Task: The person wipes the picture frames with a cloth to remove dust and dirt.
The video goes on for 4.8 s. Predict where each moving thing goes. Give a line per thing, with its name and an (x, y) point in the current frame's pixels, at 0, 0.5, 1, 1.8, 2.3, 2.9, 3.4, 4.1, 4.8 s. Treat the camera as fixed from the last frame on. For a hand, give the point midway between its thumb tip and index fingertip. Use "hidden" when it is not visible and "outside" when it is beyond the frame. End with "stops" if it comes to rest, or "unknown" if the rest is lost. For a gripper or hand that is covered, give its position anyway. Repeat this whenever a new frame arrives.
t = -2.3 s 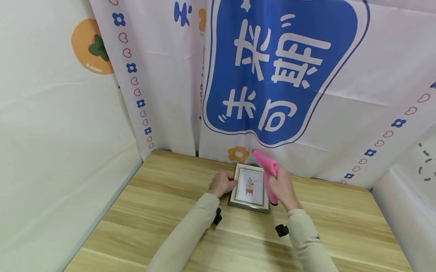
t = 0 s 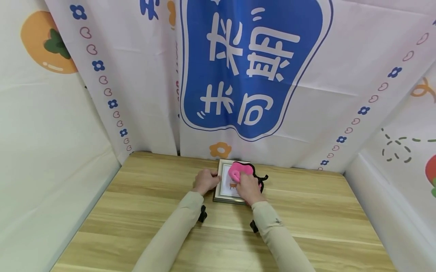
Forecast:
pink cloth with black trim: (241, 173) (240, 172) (237, 175) (228, 176) (231, 174) (249, 170) (258, 174) (241, 182) (233, 184)
right hand: (234, 183) (232, 183) (227, 182) (223, 180) (227, 175) (246, 170) (252, 179) (237, 194) (229, 192)

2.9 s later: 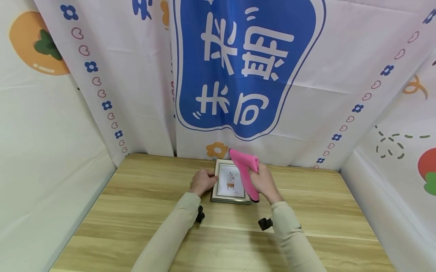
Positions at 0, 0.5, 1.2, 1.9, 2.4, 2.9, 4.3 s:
pink cloth with black trim: (246, 169) (255, 173) (238, 182) (230, 184) (226, 187) (243, 187) (277, 220)
right hand: (243, 170) (249, 179) (235, 194) (226, 192) (221, 189) (237, 180) (283, 209)

